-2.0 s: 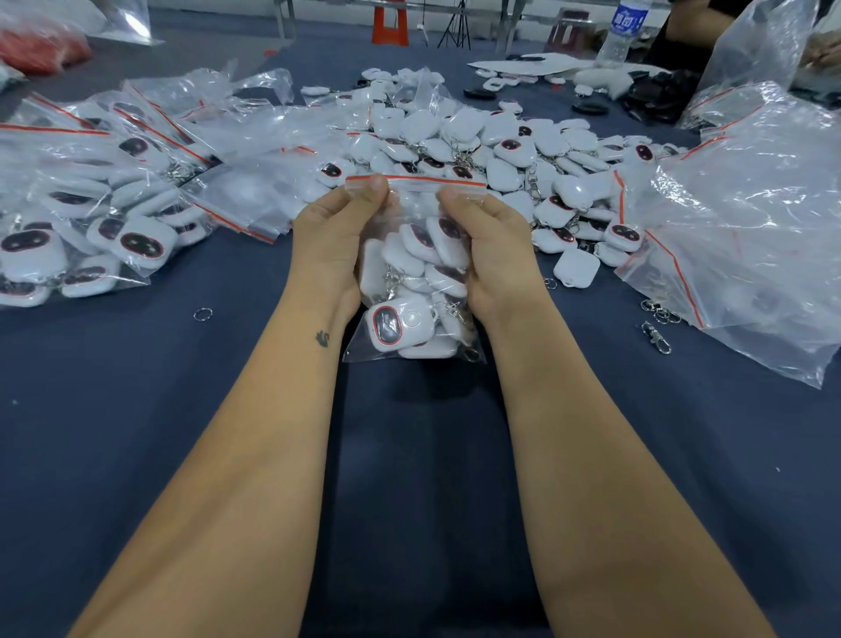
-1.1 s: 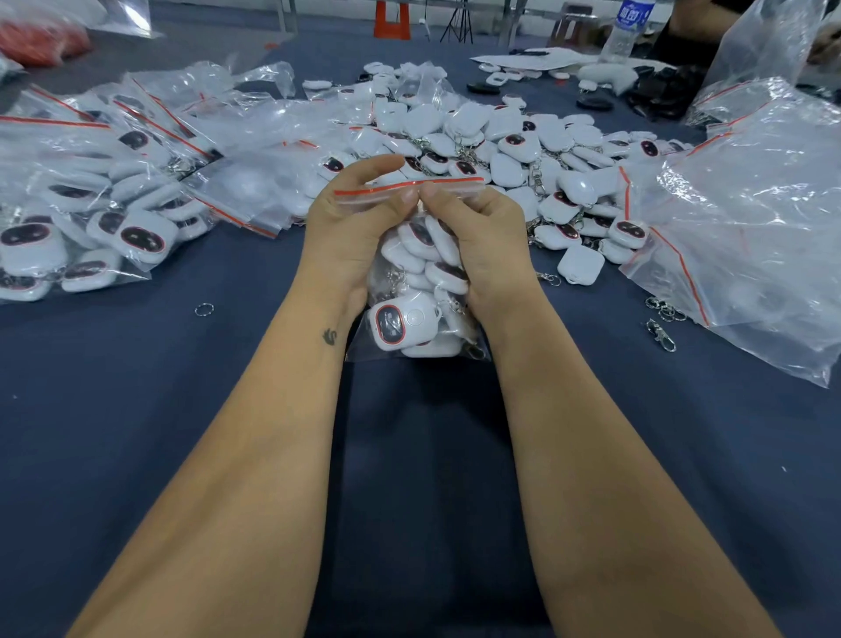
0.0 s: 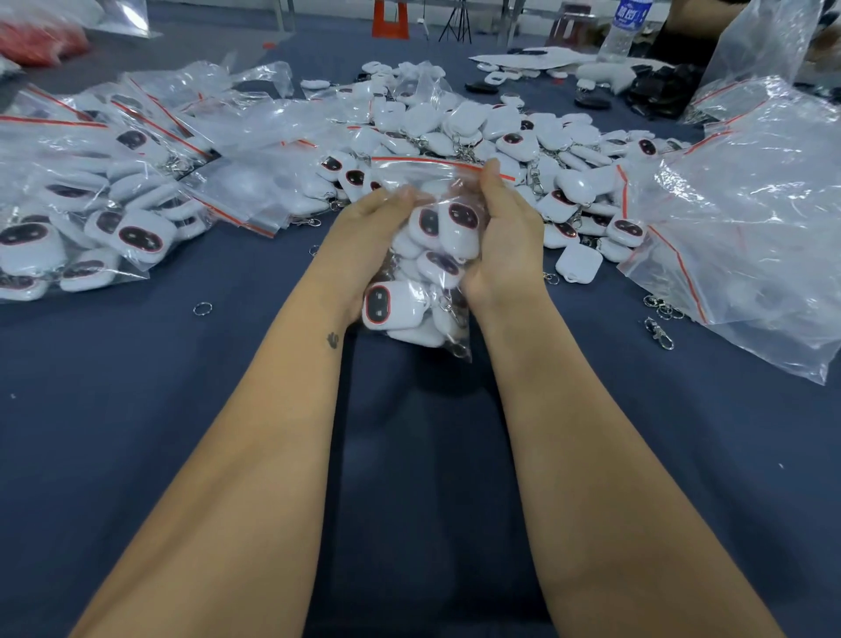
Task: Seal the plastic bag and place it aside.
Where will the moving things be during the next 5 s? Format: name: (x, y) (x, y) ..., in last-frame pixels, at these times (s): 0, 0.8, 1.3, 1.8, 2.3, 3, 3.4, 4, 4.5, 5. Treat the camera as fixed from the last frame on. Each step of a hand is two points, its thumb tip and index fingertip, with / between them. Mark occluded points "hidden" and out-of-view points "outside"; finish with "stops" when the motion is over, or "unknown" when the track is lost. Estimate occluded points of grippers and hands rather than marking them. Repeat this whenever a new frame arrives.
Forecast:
clear zip bag full of white keychains: (423, 257) (129, 234) (104, 244) stops
clear zip bag with red strip: hidden hidden hidden (375, 205) (368, 190) (381, 186) (387, 195) (339, 189) (390, 190) (319, 196)
left hand: (413, 195)/(427, 206) (36, 141)/outside (348, 199)/(379, 175) (398, 227)/(415, 212) (368, 196)/(377, 223) (424, 216)/(423, 209) (370, 187)/(355, 177) (288, 186)/(311, 174) (364, 209)/(392, 167) (297, 212)/(279, 184)
right hand: (476, 164)/(453, 186) (159, 207)/(166, 187) (363, 260)/(358, 264) (429, 215)/(418, 214) (423, 209)/(423, 210) (428, 212)/(409, 226) (447, 204)/(436, 203) (360, 229)/(393, 261) (507, 246)/(502, 235) (462, 229)/(471, 230)

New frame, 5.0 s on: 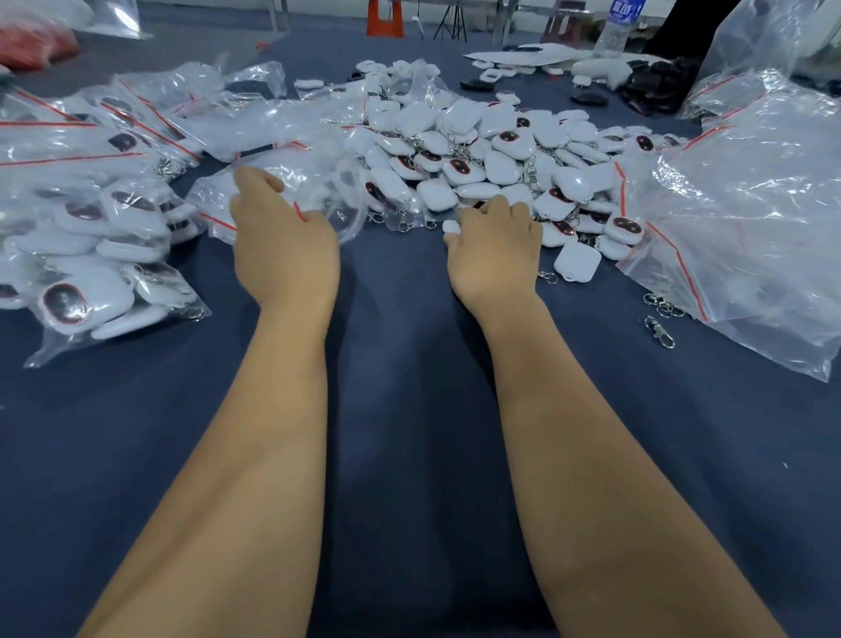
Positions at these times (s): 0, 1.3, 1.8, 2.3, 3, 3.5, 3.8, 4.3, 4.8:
clear zip bag with red strip: (313, 197) (327, 215) stops
white keychain with red-rimmed face: (463, 229) (407, 210) (406, 214) stops
left hand: (290, 214)/(271, 186) (384, 224)/(400, 220) (382, 218)/(396, 233) (386, 215)/(399, 225) (398, 214)/(401, 234) (399, 207)/(410, 226) stops
right hand: (459, 229)/(467, 229) (404, 215)/(414, 208) (403, 235)/(400, 209) (400, 228)/(404, 209) (407, 244)/(405, 213) (405, 228)/(401, 206) (410, 215)/(400, 204) stops

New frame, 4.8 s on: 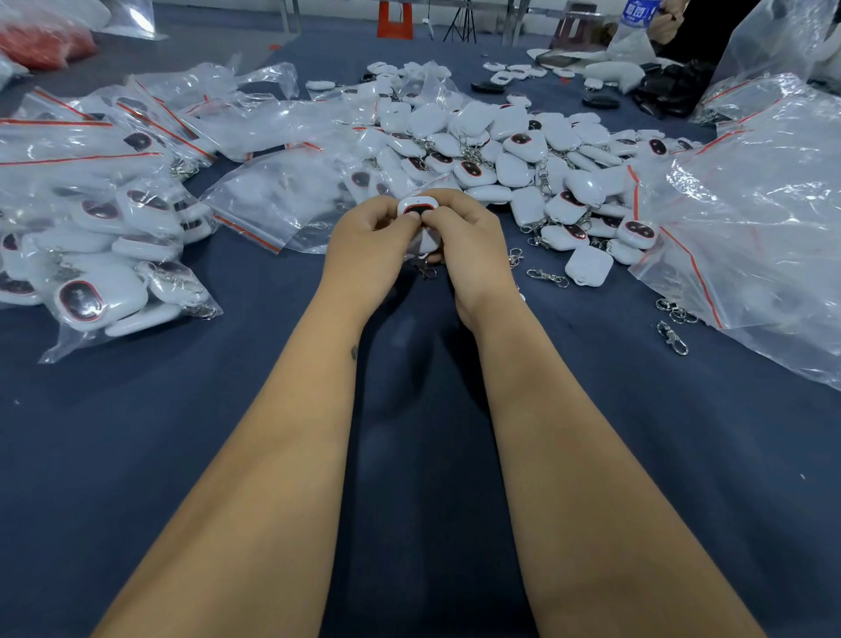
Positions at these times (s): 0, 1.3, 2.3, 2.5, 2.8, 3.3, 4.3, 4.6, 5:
clear zip bag with red strip: (334, 218) (333, 222) (326, 243) (324, 241) (321, 245) (316, 205) (327, 244) stops
white keychain with red-rimmed face: (419, 221) (426, 209) (427, 191) (415, 205) hidden hidden hidden hidden hidden
white keychain with red-rimmed face: hidden hidden hidden hidden hidden hidden (469, 222) (466, 200) (430, 205)
left hand: (414, 214)/(421, 226) (420, 196)/(414, 206) (393, 219)/(401, 225) (376, 204)/(387, 201) (397, 216)/(407, 209) (299, 184)/(289, 162) (407, 242)/(416, 217) (410, 238)/(419, 214) (382, 231)/(408, 206)
right hand: (423, 219)/(408, 205) (441, 228)/(430, 204) (421, 218)/(445, 203) (417, 215)/(428, 216) (409, 212)/(404, 238) (501, 233)/(528, 207) (453, 228)/(477, 207) (450, 206)/(457, 205) (424, 220)/(418, 214)

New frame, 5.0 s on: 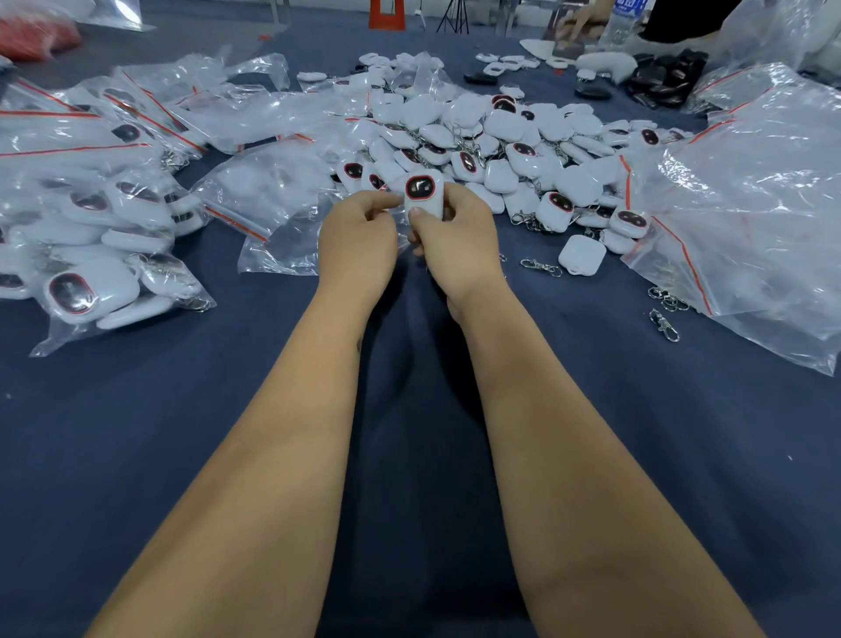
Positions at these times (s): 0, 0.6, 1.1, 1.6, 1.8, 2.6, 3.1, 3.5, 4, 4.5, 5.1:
white keychain with red-rimmed face: (423, 195) (418, 208) (419, 211) (421, 215) (420, 214) (414, 215) (445, 199) (442, 172) hidden hidden hidden
left hand: (376, 222)/(401, 196) (402, 225)/(403, 238) (409, 202)/(424, 227) (415, 208)/(421, 222) (418, 210)/(420, 226) (409, 205)/(410, 222) (395, 226)/(410, 195) (399, 209)/(406, 199) (381, 186)/(388, 196) (409, 245)/(417, 224) (379, 234)/(390, 205)
right hand: (417, 210)/(411, 204) (419, 226)/(412, 204) (421, 210)/(410, 194) (431, 219)/(419, 199) (428, 216)/(417, 197) (418, 220)/(406, 202) (463, 187)/(457, 192) (432, 178)/(447, 165) (411, 207)/(412, 203) (496, 211)/(488, 188) (492, 231)/(495, 203)

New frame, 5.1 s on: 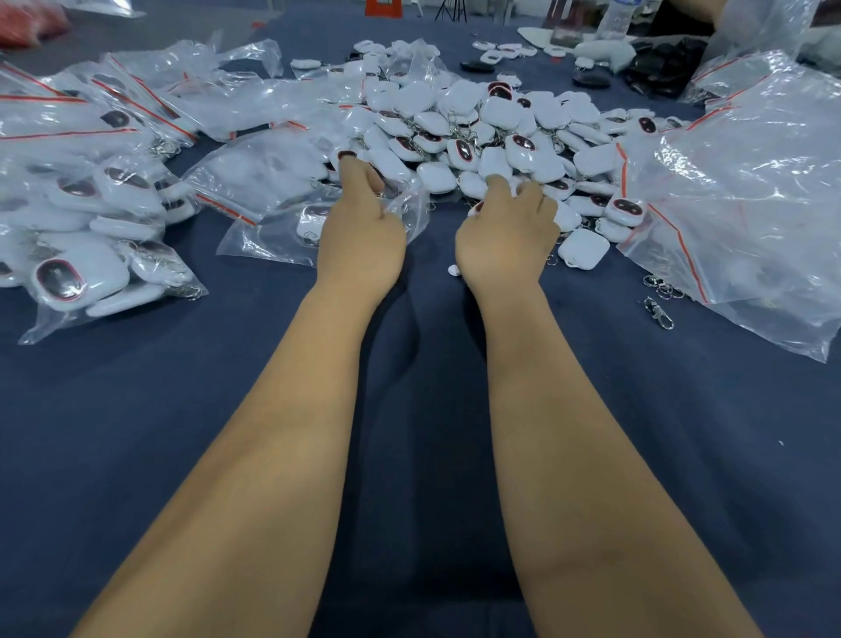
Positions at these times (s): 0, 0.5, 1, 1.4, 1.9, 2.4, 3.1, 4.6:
white keychain with red-rimmed face: (481, 209) (459, 208) (410, 188) (415, 193) (413, 197) (412, 196) (414, 198) (459, 164)
left hand: (374, 223)/(384, 193) (400, 230)/(424, 218) (380, 193)/(399, 173) (396, 213)/(421, 204) (407, 200)/(408, 221) (411, 194)/(420, 210) (408, 193)/(415, 208) (397, 206)/(411, 184)
right hand: (487, 220)/(491, 191) (454, 223)/(456, 218) (411, 210)/(402, 178) (413, 218)/(411, 179) (410, 219)/(407, 184) (414, 210)/(403, 180) (416, 201)/(405, 184) (466, 167)/(488, 147)

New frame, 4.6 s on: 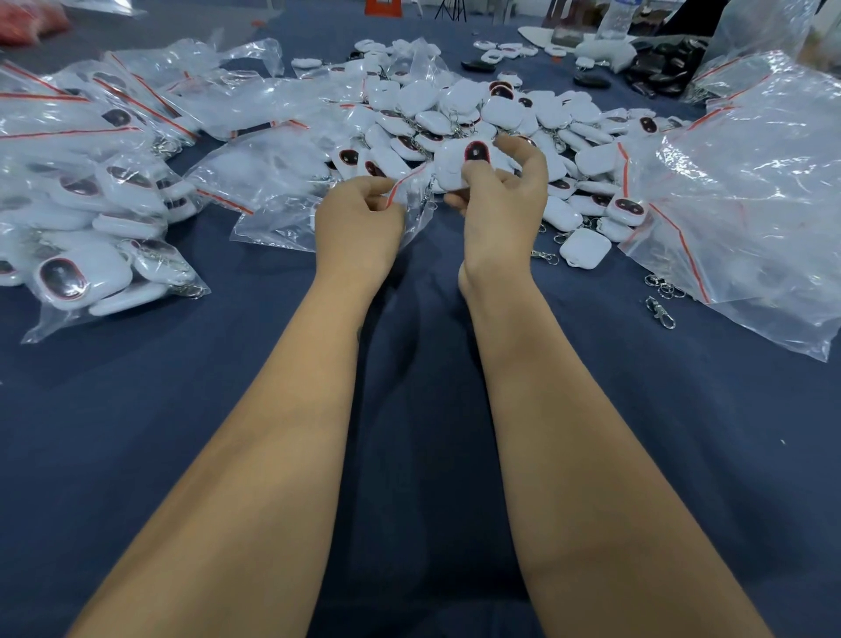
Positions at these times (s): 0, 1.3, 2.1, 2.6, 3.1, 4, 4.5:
white keychain with red-rimmed face: hidden hidden hidden (488, 189) (452, 201) (428, 199) (431, 203)
left hand: (399, 205)/(413, 183) (422, 212)/(426, 201) (379, 214)/(413, 209) (398, 221)/(426, 217) (407, 208)/(429, 209) (424, 191)/(429, 194) (426, 201)/(433, 196)
right hand: (468, 166)/(490, 146) (451, 199)/(457, 187) (494, 221)/(489, 198) (485, 182)/(474, 182) (445, 222)/(453, 186) (430, 216)/(419, 187) (443, 205)/(426, 189)

